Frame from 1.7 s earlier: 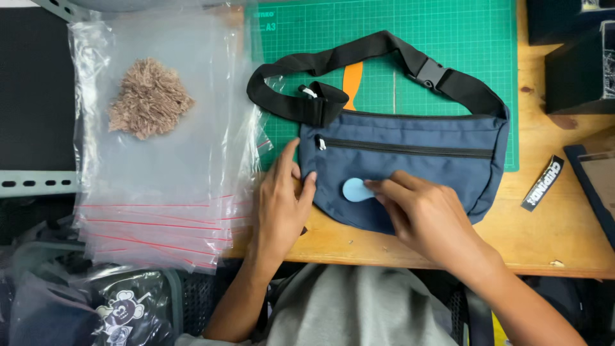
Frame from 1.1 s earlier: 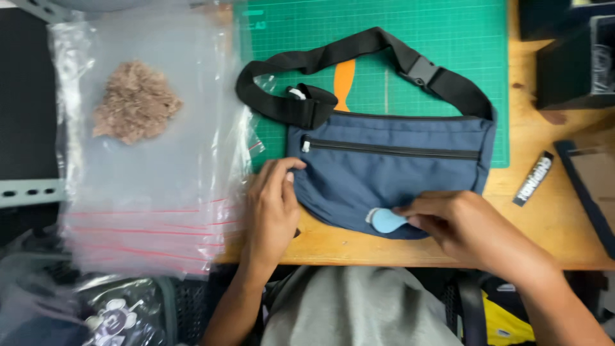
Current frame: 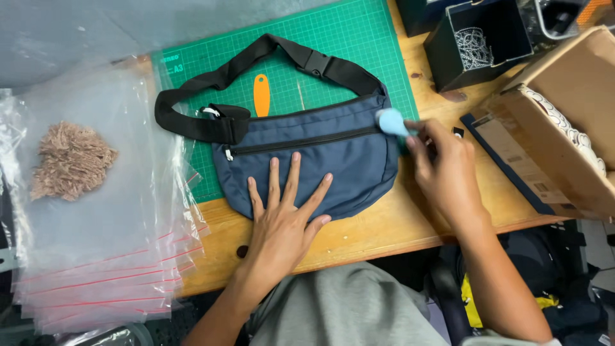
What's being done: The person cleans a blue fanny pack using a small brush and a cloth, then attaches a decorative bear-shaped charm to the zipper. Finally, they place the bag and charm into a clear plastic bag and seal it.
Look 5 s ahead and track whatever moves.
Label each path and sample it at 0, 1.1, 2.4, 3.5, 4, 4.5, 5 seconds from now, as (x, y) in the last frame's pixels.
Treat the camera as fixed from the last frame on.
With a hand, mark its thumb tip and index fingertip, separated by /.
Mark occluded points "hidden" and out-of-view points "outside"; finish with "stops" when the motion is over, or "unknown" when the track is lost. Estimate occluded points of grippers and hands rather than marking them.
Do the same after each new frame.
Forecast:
navy blue fanny pack with black strap: (306, 161) (291, 172) (277, 166) (287, 164) (293, 171) (285, 176) (324, 193)
small light blue brush: (406, 133) (423, 143) (367, 93) (405, 70) (383, 92) (375, 86) (316, 113)
left hand: (329, 218)/(331, 175) (340, 162)/(338, 169) (319, 180)/(327, 136) (368, 204)/(361, 148) (366, 209)/(367, 167) (331, 161)/(327, 145) (297, 180)/(265, 156)
right hand: (410, 139)/(404, 130) (421, 145)/(416, 130) (363, 94)/(354, 89) (404, 70)/(400, 65) (379, 96)/(376, 93) (374, 88)/(367, 79) (315, 117)/(307, 111)

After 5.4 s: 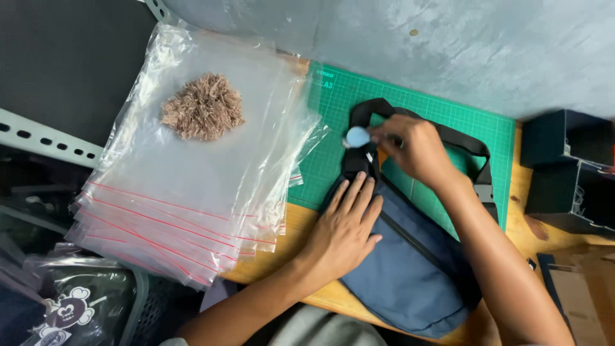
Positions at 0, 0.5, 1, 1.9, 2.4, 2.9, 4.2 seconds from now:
navy blue fanny pack with black strap: (402, 258) (400, 249) (405, 251) (416, 265) (409, 269) (412, 274) (414, 273)
small light blue brush: (375, 138) (402, 103) (369, 130) (516, 167) (469, 194) (428, 187) (432, 190)
left hand: (378, 238)/(381, 198) (380, 237)/(379, 196) (378, 234)/(379, 208) (358, 205)/(370, 188) (387, 192)/(391, 155) (376, 201)/(390, 188) (375, 199)/(386, 193)
right hand: (376, 140)/(374, 138) (405, 104)/(401, 99) (383, 143)/(347, 107) (499, 171)/(491, 144) (486, 205)/(475, 188) (424, 195)/(421, 179) (434, 204)/(426, 190)

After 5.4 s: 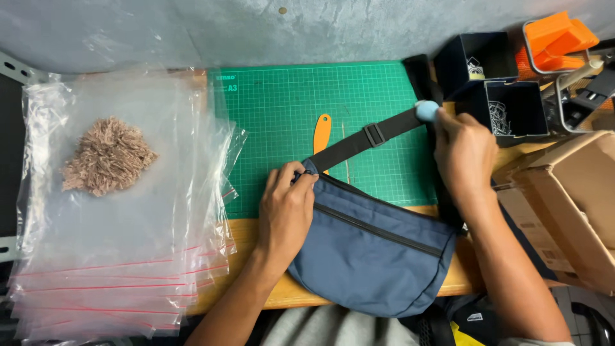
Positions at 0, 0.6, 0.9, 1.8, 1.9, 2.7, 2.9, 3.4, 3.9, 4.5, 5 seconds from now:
navy blue fanny pack with black strap: (370, 244) (361, 251) (363, 248) (367, 256) (368, 256) (369, 263) (370, 266) (364, 264) (360, 261) (352, 264) (352, 267)
small light blue brush: (438, 116) (332, 155) (337, 152) (357, 98) (376, 79) (335, 149) (328, 142) (327, 102) (322, 113) (316, 153) (310, 165)
left hand: (308, 185)/(314, 177) (297, 169)/(296, 172) (298, 172)/(296, 180) (292, 186)/(284, 195) (292, 188)/(285, 197) (317, 188)/(327, 156) (317, 195)/(322, 169) (301, 192)/(301, 195) (293, 199)/(289, 211) (303, 184)/(298, 155) (299, 197)/(294, 202)
right hand: (439, 123)/(438, 115) (340, 159)/(328, 149) (344, 150)/(334, 143) (365, 104)/(358, 94) (380, 83)/(376, 77) (344, 151)/(334, 143) (334, 143)/(326, 137) (337, 107)/(330, 98) (333, 121)/(327, 112) (330, 156)/(320, 147) (323, 168)/(312, 162)

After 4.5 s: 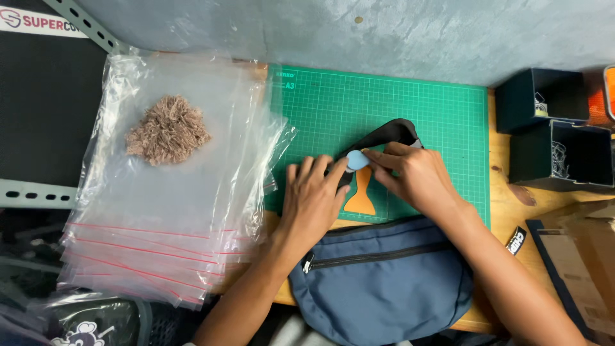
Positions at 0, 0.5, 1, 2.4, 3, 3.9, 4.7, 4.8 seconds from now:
navy blue fanny pack with black strap: (381, 279) (381, 282) (380, 278) (371, 279) (429, 235) (367, 209) (363, 200) (363, 203)
small light blue brush: (372, 162) (363, 175) (404, 138) (473, 170) stops
left hand: (344, 191)/(344, 161) (337, 202)/(332, 206) (332, 205)/(326, 207) (294, 148)/(307, 139) (206, 157)/(222, 132) (298, 163)/(293, 137) (325, 140)/(313, 101) (328, 139)/(317, 109)
right hand: (375, 167)/(367, 157) (366, 178)/(356, 170) (408, 148)/(402, 139) (281, 328)/(304, 278) (464, 231)/(492, 190) (448, 154)/(454, 159) (368, 103)/(359, 67) (372, 100)/(367, 73)

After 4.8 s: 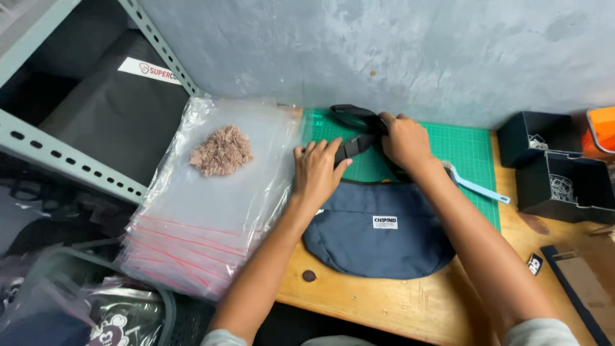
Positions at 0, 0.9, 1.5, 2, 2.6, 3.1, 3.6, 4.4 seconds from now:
navy blue fanny pack with black strap: (379, 227) (375, 243) (376, 243) (374, 242) (375, 245) (373, 238) (372, 237) (378, 236)
left hand: (347, 164)/(339, 140) (346, 164)/(333, 140) (340, 169)/(331, 162) (329, 176)/(335, 155) (330, 195)/(344, 160) (331, 178)/(338, 154) (335, 179)/(337, 160) (350, 200)/(345, 190)
right hand: (387, 139)/(382, 118) (362, 179)/(348, 175) (378, 165)/(367, 152) (390, 145)/(379, 111) (392, 198)/(387, 172) (395, 168)/(390, 165) (381, 177)/(378, 164) (386, 172)/(390, 164)

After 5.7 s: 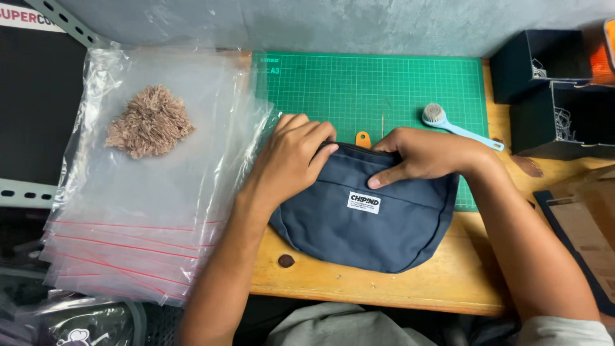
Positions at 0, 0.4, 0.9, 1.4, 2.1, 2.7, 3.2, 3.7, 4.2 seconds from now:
left hand: (334, 149)/(330, 144) (340, 172)/(321, 154) (359, 195)/(362, 158) (353, 204)/(355, 152) (398, 228)/(447, 193) (401, 228)/(440, 188) (407, 188)/(398, 164) (416, 189)/(404, 178) (433, 188)/(423, 180)
right hand: (369, 192)/(384, 187) (366, 201)/(368, 172) (352, 223)/(356, 177) (411, 175)/(406, 141) (436, 170)/(433, 168) (429, 158)/(428, 151) (432, 154)/(430, 149) (429, 151)/(429, 150) (430, 162)/(428, 150)

